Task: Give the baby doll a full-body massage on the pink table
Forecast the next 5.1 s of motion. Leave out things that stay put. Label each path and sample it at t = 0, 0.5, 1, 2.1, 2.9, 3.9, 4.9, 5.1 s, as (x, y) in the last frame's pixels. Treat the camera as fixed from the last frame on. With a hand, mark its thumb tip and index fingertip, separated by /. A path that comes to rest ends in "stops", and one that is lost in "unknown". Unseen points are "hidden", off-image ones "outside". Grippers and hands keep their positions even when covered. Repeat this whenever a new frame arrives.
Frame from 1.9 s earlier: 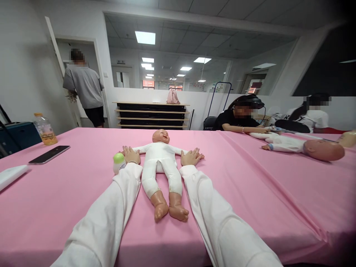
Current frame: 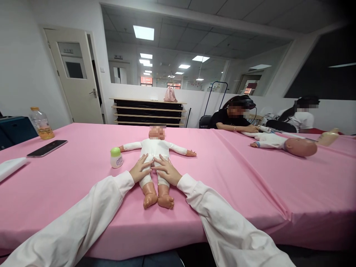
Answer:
left hand: (151, 170)/(153, 161) (148, 165)/(151, 161) (146, 161)/(145, 151) (152, 174)/(157, 168) (150, 169)/(153, 168) (150, 168)/(153, 162) (140, 155)/(144, 155) (148, 163)/(151, 158)
right hand: (155, 172)/(150, 168) (154, 179)/(148, 178) (159, 165)/(154, 157) (154, 175)/(151, 175) (155, 174)/(150, 168) (154, 173)/(150, 168) (158, 170)/(155, 155) (155, 172)/(151, 168)

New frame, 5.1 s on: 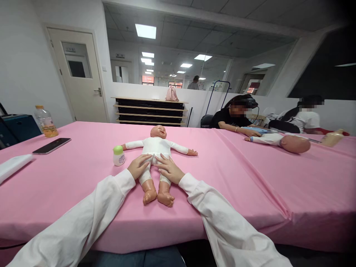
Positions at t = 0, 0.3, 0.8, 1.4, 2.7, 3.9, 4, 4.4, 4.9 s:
left hand: (150, 162)/(153, 156) (152, 170)/(156, 168) (144, 156)/(147, 157) (152, 170)/(155, 163) (145, 183)/(153, 169) (137, 168)/(141, 172) (139, 159)/(143, 164) (147, 161)/(146, 153) (143, 163)/(147, 166)
right hand: (157, 170)/(153, 166) (156, 176)/(151, 175) (165, 162)/(156, 162) (156, 173)/(152, 171) (157, 179)/(151, 175) (169, 156)/(156, 161) (169, 153)/(160, 156) (160, 163)/(159, 153) (157, 172)/(152, 172)

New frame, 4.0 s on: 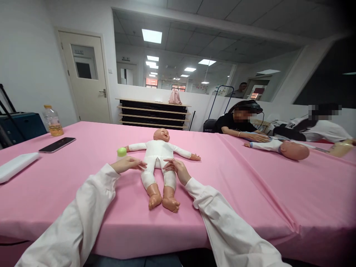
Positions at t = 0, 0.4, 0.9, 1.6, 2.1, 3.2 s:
left hand: (143, 160)/(146, 165) (150, 162)/(149, 154) (146, 164)/(149, 168) (149, 174)/(154, 175) (147, 161)/(149, 158) (153, 163)/(152, 152)
right hand: (173, 155)/(163, 158) (162, 165)/(162, 154) (160, 174)/(155, 173) (161, 176)/(155, 170) (166, 162)/(164, 152) (158, 167)/(157, 157)

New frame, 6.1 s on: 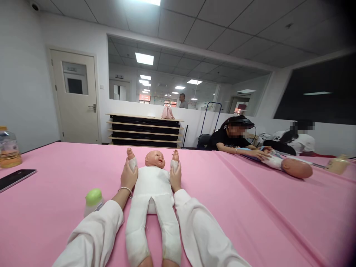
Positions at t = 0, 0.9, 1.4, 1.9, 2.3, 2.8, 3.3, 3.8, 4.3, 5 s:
left hand: (138, 167)/(130, 158) (136, 178)/(130, 169) (139, 164)/(134, 160) (137, 166)/(132, 161) (133, 175)/(127, 171) (127, 191)/(134, 182) (135, 170)/(132, 161) (138, 164)/(134, 162) (136, 168)/(130, 159) (128, 189)/(134, 179)
right hand: (171, 167)/(176, 159) (176, 178)/(179, 170) (170, 163)/(170, 158) (171, 167)/(178, 160) (173, 177)/(182, 165) unknown

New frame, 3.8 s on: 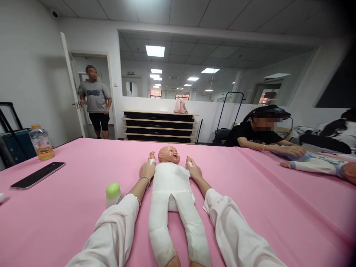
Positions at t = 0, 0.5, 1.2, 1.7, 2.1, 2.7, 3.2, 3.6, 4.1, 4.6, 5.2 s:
left hand: (154, 160)/(150, 159) (152, 164)/(146, 155) (145, 186)/(151, 176) (153, 164)/(149, 156) (152, 162)/(150, 160) (149, 169)/(141, 160) (145, 189)/(150, 178) (152, 175)/(154, 167) (153, 161)/(150, 153) (152, 161)/(147, 155) (145, 184)/(150, 176)
right hand: (187, 162)/(189, 157) (192, 167)/(202, 158) (195, 191)/(192, 179) (194, 164)/(205, 159) (191, 165)/(193, 157) (193, 174)/(202, 161) (192, 188)/(187, 178) (188, 177)/(195, 164) (190, 162)/(192, 154) (189, 162)/(194, 156) (191, 186)/(190, 176)

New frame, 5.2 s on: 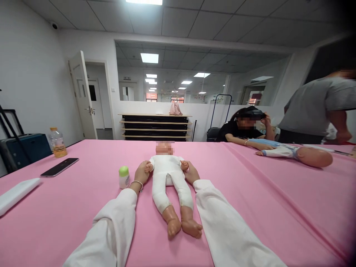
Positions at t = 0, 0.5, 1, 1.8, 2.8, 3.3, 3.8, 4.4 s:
left hand: (147, 170)/(151, 164) (153, 157)/(147, 150) (152, 154)/(150, 154) (148, 169)/(150, 164) (150, 155)/(148, 158) (149, 156)/(145, 152) (148, 170)/(151, 163) (150, 156)/(143, 150)
right hand: (182, 169)/(181, 162) (182, 156)/(187, 150) (182, 155)/(181, 153) (182, 167)/(185, 159) (179, 154)/(178, 150) (181, 157)/(186, 149) (180, 171)/(182, 162) (183, 155)/(189, 149)

